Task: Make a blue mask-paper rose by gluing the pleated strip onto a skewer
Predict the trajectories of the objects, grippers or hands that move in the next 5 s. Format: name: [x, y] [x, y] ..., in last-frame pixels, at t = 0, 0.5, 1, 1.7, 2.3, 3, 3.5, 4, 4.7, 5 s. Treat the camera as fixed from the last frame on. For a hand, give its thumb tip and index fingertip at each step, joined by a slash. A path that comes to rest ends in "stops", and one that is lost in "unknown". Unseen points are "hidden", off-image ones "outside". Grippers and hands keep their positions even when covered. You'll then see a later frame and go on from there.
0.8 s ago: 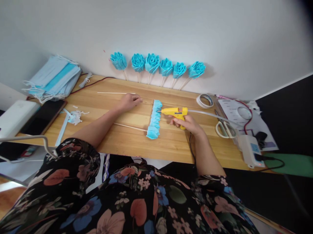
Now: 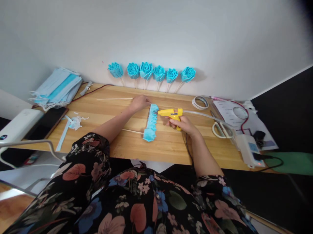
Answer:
yellow hot glue gun with glue stick: [173, 114] [173, 114] [174, 114] [174, 114] [175, 113] [171, 106] [171, 109] stops
blue pleated strip on a skewer: [152, 123] [152, 123] [152, 123] [152, 124] [150, 109] [150, 109] [150, 109] [150, 111] [150, 109] [150, 108]
left hand: [149, 104]/[149, 104] [149, 104]/[149, 104] [152, 106]/[152, 106] [152, 105]/[152, 106] [147, 92]/[147, 92] [137, 113]/[138, 113] [134, 119]/[135, 122] [134, 117]/[135, 120] [135, 112]/[135, 113] [134, 107]/[133, 108]
right hand: [169, 120]/[165, 119] [169, 120]/[165, 118] [169, 120]/[166, 119] [169, 120]/[165, 118] [171, 118]/[166, 117] [166, 112]/[162, 110] [166, 115]/[163, 115] [166, 118]/[164, 121] stops

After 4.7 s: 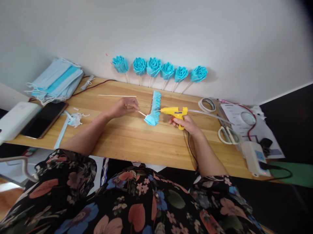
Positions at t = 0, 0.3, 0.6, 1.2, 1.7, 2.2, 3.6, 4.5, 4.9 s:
yellow hot glue gun with glue stick: [177, 113] [178, 112] [178, 112] [178, 112] [178, 112] [181, 108] [165, 111] [173, 118] [175, 117]
blue pleated strip on a skewer: [155, 110] [155, 108] [155, 106] [153, 113] [151, 114] [152, 113] [149, 117] [151, 116] [151, 115]
left hand: [140, 112]/[139, 112] [139, 107]/[137, 108] [136, 104]/[134, 106] [133, 117]/[131, 118] [133, 117]/[131, 119] [132, 119]/[131, 122] [131, 120]/[131, 122] [147, 94]/[146, 96] unknown
right hand: [172, 119]/[170, 121] [172, 118]/[169, 121] [172, 118]/[170, 121] [173, 118]/[170, 121] [173, 117]/[170, 121] [176, 113]/[168, 111] [162, 117]/[156, 115] [166, 123]/[165, 122] [169, 122]/[167, 123]

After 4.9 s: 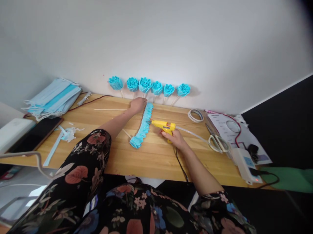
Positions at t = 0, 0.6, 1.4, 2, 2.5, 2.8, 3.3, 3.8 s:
yellow hot glue gun with glue stick: [166, 127] [166, 127] [168, 126] [181, 119] stops
blue pleated strip on a skewer: [144, 127] [144, 126] [144, 126] [147, 125] [148, 113] [148, 114] [145, 120] [145, 119]
right hand: [161, 133]/[160, 133] [161, 132]/[159, 133] [163, 131]/[161, 133] [176, 122]/[171, 122] [179, 121]/[174, 117] stops

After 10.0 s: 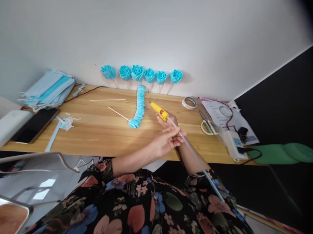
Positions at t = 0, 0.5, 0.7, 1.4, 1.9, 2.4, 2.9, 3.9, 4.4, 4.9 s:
yellow hot glue gun with glue stick: hidden [161, 113] [161, 113] [172, 105] [161, 111] [162, 114] [163, 116] [162, 114] [164, 116] [167, 116]
left hand: [181, 126]/[179, 131] [180, 125]/[180, 128] [180, 125]/[181, 126] [165, 121]/[164, 117] [167, 121]/[166, 119] [166, 126]/[167, 124] [167, 128]/[168, 127] stops

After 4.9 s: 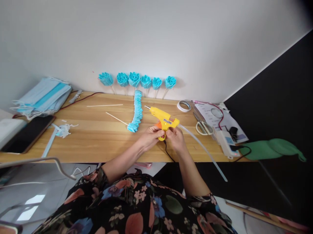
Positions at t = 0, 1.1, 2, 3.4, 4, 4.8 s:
yellow hot glue gun with glue stick: [165, 119] [166, 118] [174, 117] [185, 125] stops
black smartphone: [29, 133] [29, 133] [29, 133] [34, 129] [35, 128] [47, 125]
right hand: [167, 129]/[161, 127] [165, 120]/[160, 122] [173, 119]/[169, 122] [183, 130]/[182, 126] [183, 130]/[182, 127] [182, 130]/[182, 130]

